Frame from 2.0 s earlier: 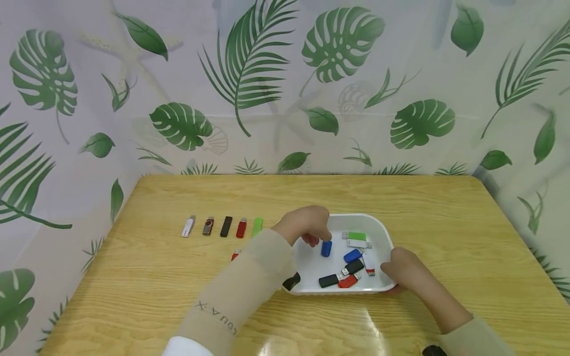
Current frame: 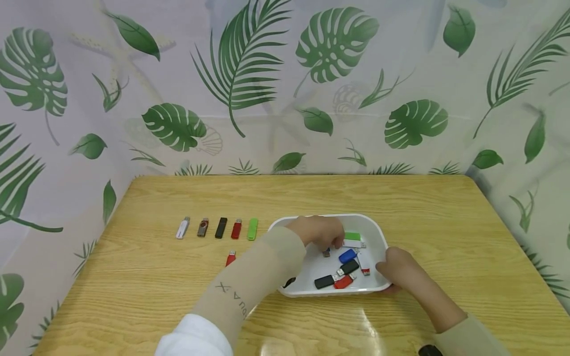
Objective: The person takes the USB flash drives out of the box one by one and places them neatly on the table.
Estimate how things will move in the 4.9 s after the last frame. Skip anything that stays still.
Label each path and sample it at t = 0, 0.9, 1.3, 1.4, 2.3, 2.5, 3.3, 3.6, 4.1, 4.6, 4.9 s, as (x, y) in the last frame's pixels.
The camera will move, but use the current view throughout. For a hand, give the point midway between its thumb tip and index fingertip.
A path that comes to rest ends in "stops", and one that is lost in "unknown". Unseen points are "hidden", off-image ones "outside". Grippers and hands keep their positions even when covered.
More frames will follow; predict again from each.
blue USB flash drive: (326, 251) (329, 249) (330, 244) (329, 244) (302, 229) (296, 230) (242, 242) (219, 255) (208, 263) (210, 268) (211, 267)
left hand: (337, 241) (329, 242) (328, 242) (328, 242) (310, 228) (306, 228) (251, 243) (236, 245) (227, 250) stops

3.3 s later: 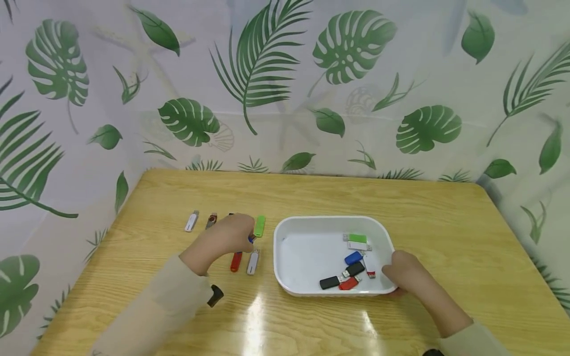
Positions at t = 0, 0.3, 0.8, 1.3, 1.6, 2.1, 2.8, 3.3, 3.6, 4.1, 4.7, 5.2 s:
blue USB flash drive: (251, 238) (228, 250) (217, 257) (218, 262) (219, 262) (221, 261) hidden hidden hidden (223, 255) stops
black USB flash drive: (330, 283) (330, 283) (330, 283) (330, 283) (330, 283) (330, 283) (330, 283) (330, 283) (330, 283) (330, 283) (327, 282) (316, 258)
left hand: (260, 239) (245, 241) (235, 246) (236, 248) (236, 248) (238, 245) (264, 245) (292, 240) (312, 246) (329, 260) (339, 266) (329, 250)

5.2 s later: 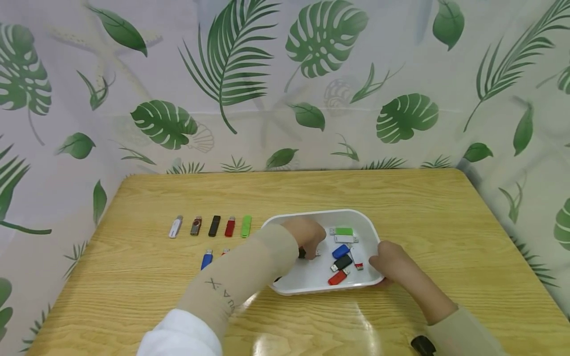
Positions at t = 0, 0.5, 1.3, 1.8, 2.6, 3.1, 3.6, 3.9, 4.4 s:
black USB flash drive: (305, 254) (306, 252) (295, 241) (277, 242) (214, 251) (188, 255) (183, 261) stops
left hand: (316, 245) (318, 244) (310, 233) (284, 233) (229, 242) (207, 248) (204, 254) (203, 254) (205, 250)

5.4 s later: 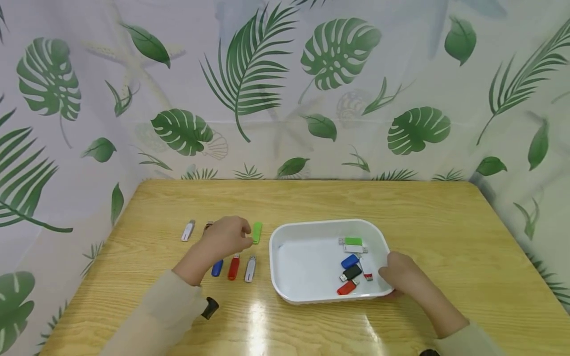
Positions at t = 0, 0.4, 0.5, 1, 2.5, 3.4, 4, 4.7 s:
red USB flash drive: (347, 288) (347, 288) (347, 288) (347, 288) (335, 282) (325, 270) (323, 262) (303, 245)
left hand: (263, 233) (297, 239) (306, 241) (344, 260) (350, 273) (331, 263) (327, 256) (307, 243)

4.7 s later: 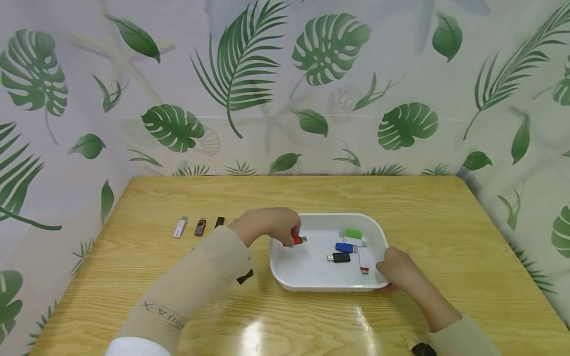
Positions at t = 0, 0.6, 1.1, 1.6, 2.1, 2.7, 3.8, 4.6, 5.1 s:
red USB flash drive: (296, 240) (260, 234) (206, 239) (165, 253) (169, 255) (168, 258) hidden (168, 258) (168, 258)
left hand: (300, 238) (264, 236) (217, 239) (184, 253) (187, 255) (189, 253) (231, 231) (301, 230) (334, 233)

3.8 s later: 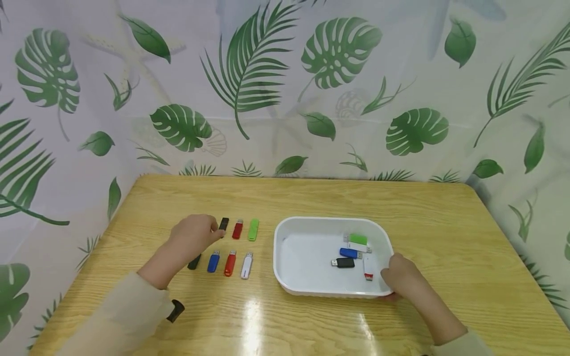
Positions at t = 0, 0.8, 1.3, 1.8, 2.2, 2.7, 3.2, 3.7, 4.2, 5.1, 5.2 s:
blue USB flash drive: (350, 253) (350, 253) (350, 253) (350, 253) (351, 254) (352, 258) (349, 256) (338, 238) (288, 234) (245, 282) (242, 287)
left hand: (235, 232) (306, 233) (340, 237) (354, 244) (358, 249) (353, 252) (349, 251) (341, 237) (296, 234) (258, 277) (256, 282)

